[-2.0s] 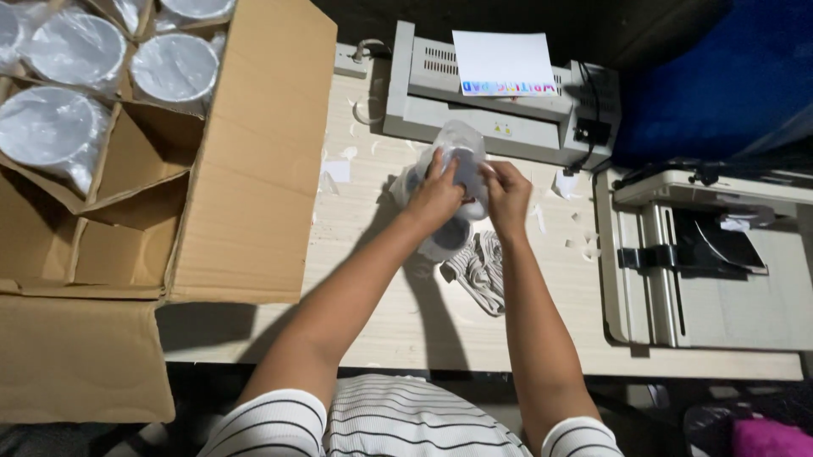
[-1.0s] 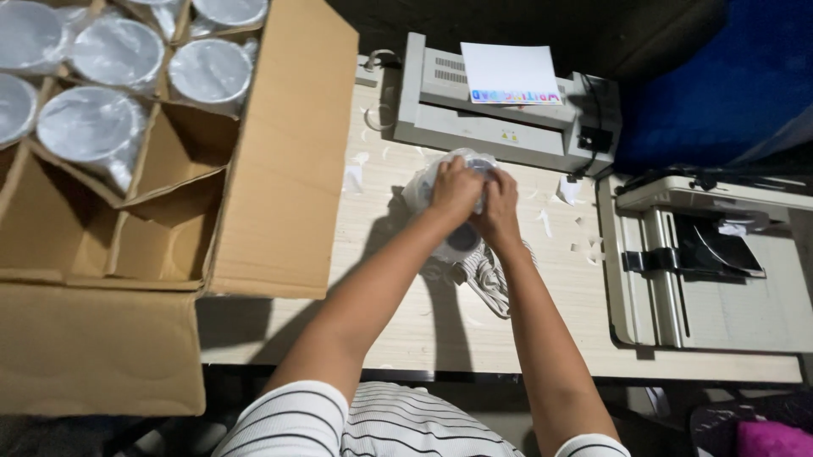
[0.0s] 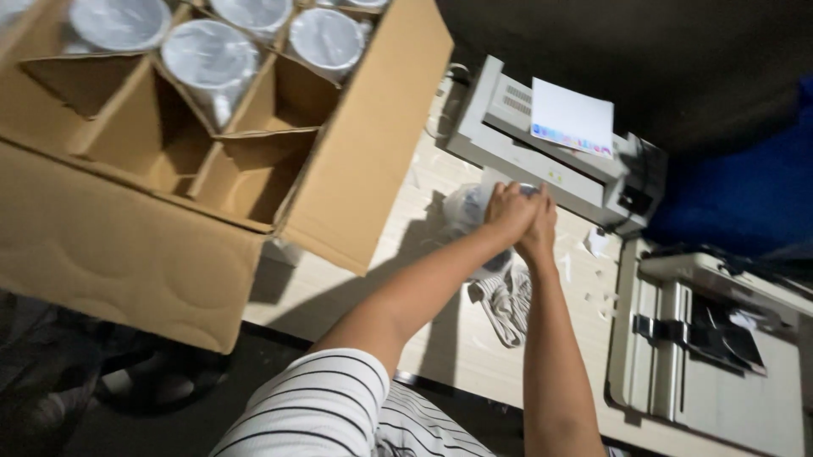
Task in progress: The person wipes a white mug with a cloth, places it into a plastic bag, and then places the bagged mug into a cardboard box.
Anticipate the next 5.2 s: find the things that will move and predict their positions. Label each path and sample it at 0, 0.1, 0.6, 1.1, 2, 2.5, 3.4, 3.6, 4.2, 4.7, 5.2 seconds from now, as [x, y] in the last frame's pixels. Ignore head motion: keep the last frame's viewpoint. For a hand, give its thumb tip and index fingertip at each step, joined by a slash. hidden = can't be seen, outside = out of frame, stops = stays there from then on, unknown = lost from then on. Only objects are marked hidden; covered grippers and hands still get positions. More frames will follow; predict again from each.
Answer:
white mug in a plastic bag: [518, 199] [516, 197] [513, 192] [537, 82] [308, 44] [313, 42] outside outside [326, 56] [327, 77] [308, 75]
left hand: [531, 207]/[530, 201] [526, 209]/[527, 205] [527, 207]/[537, 184] [508, 133]/[496, 47] outside outside outside outside outside [276, 26]/outside [267, 32]/[297, 3]
right hand: [502, 216]/[547, 181] [501, 214]/[542, 183] [502, 217]/[520, 188] [512, 113]/[588, 61] [327, 4]/outside [316, 8]/outside [362, 12]/outside [360, 5]/outside [263, 109]/[280, 100] [257, 113]/[277, 97] [258, 102]/[265, 87]

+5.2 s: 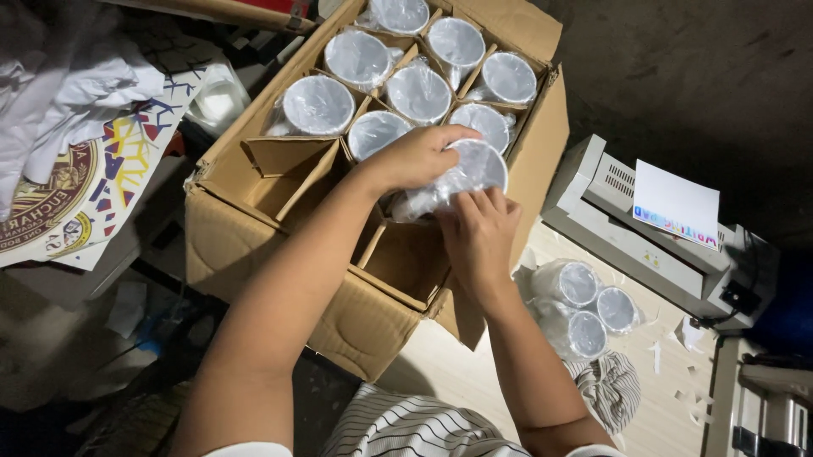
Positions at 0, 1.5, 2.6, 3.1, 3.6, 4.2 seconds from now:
white mug in a plastic bag: [457, 178] [365, 156] stops
white mug: [614, 308] [614, 308] [599, 322] [633, 329] [630, 315] [602, 317]
clear plastic bag: [619, 312] [619, 312] [599, 324] [628, 330] [624, 316] [594, 321]
white mug in a plastic bag: [569, 283] [569, 283] [557, 293] [549, 290] [536, 292] [563, 303]
right hand: [440, 213]/[453, 205] [591, 305]/[597, 295] [587, 350]/[596, 335] [609, 348]/[629, 347] [611, 345]/[634, 338] [585, 344]/[607, 336]

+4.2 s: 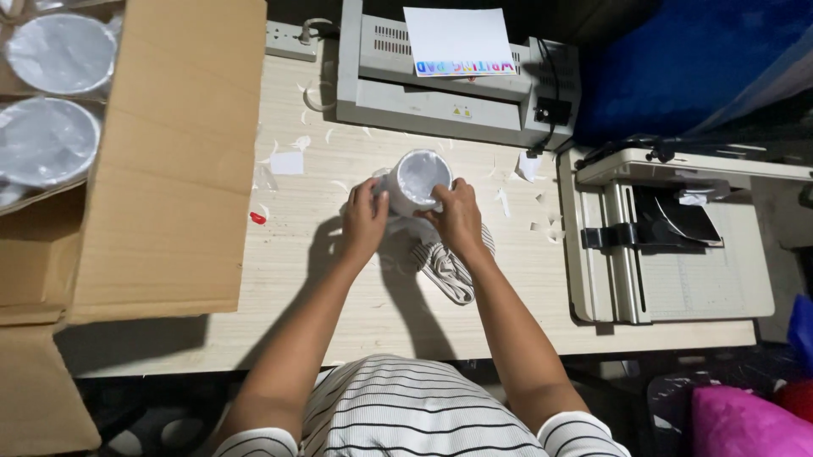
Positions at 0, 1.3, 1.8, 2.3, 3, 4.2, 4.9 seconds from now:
clear plastic bag: [415, 189] [421, 204] [420, 203] [421, 194] [423, 206] [426, 198] [421, 209]
left hand: [386, 194]/[376, 181] [383, 195]/[380, 187] [378, 206]/[375, 196] [379, 203]/[374, 193] [383, 212]/[383, 202] [408, 238]/[418, 226] [416, 256]/[424, 233]
right hand: [417, 215]/[433, 197] [455, 208]/[456, 200] [452, 217]/[453, 216] [463, 211]/[464, 202] [460, 203]/[461, 203] [429, 150]/[424, 156] [455, 194]/[452, 198]

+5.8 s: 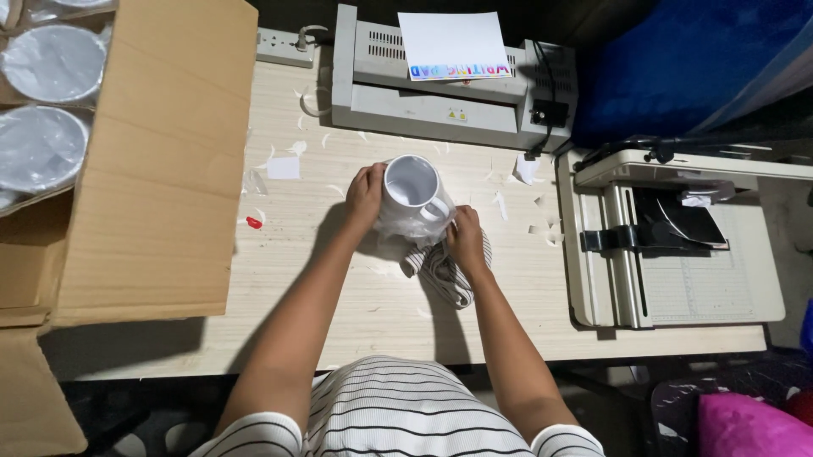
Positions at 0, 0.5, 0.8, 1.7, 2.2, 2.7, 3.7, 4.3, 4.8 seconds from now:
white mug: [412, 190] [411, 195] [412, 195] [414, 192] [405, 191] [408, 193] [435, 191] [445, 187] [445, 189]
clear plastic bag: [413, 221] [413, 222] [406, 221] [391, 201] [471, 162] stops
striped cloth: [443, 270] [443, 270] [443, 270] [443, 270] [443, 270] [436, 258] [463, 236] [466, 240] [455, 250]
left hand: [376, 164]/[384, 166] [373, 196]/[376, 181] [375, 220]/[370, 195] [362, 191]/[365, 191] [358, 174]/[400, 174] [355, 174]/[401, 174] [411, 184]/[417, 182] [406, 176]/[407, 158] [398, 181]/[422, 170]
right hand: [447, 223]/[445, 213] [460, 191]/[459, 184] [430, 195]/[432, 192] [453, 199]/[451, 179] [482, 196]/[476, 184] [440, 273]/[445, 255] [419, 251]/[418, 225] [415, 258]/[413, 207] [489, 222]/[438, 185]

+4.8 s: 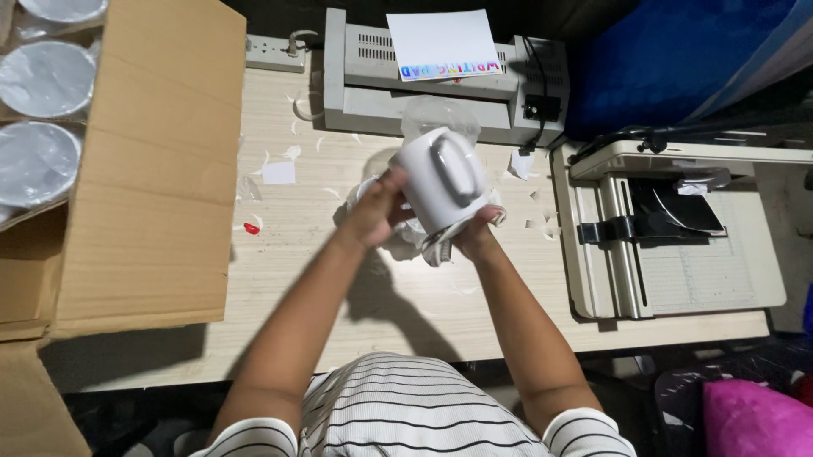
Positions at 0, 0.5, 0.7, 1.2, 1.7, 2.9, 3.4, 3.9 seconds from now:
white mug: [440, 179] [435, 180] [443, 167] [435, 168] [415, 169] [411, 157] [381, 154] [406, 154]
striped cloth: [451, 236] [456, 239] [466, 218] [444, 221] [426, 224] [444, 199] [495, 195] [448, 202]
left hand: [391, 170]/[416, 162] [398, 184]/[397, 138] [403, 176]/[382, 132] [402, 161]/[410, 151] [375, 162]/[402, 162] [397, 147]/[386, 150] [332, 137]/[389, 144] [374, 147]/[398, 157]
right hand: [483, 207]/[432, 175] [506, 182]/[439, 160] [424, 209]/[425, 181] [453, 198]/[425, 169] [460, 189]/[409, 171] [438, 198]/[418, 178] [510, 185]/[495, 181] [455, 212]/[439, 202]

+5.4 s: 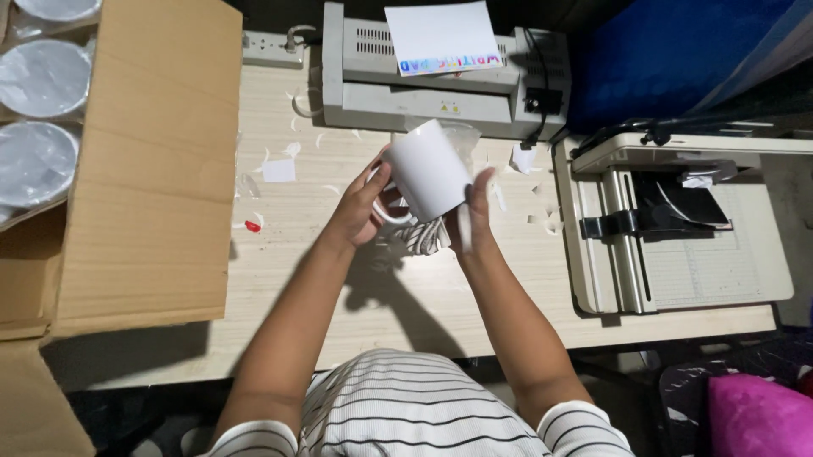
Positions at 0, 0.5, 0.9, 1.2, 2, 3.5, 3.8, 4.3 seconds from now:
white mug: [428, 171] [405, 146] [421, 171] [446, 197] [462, 166] [453, 185] [463, 199] [440, 186]
striped cloth: [429, 235] [497, 176] [468, 156] [485, 176] [498, 188] [483, 216] [503, 210] [500, 162]
left hand: [388, 168]/[395, 147] [380, 160]/[362, 139] [413, 186]/[380, 151] [414, 176]/[413, 143] [410, 186]/[398, 152] [459, 227]/[412, 151] [457, 241]/[440, 162] [461, 210]/[411, 154]
right hand: [491, 176]/[431, 153] [466, 190]/[454, 192] [459, 145]/[445, 143] [471, 141]/[452, 140] [481, 144]/[458, 133] [476, 165]/[453, 153] [486, 160]/[479, 146] [475, 168]/[482, 148]

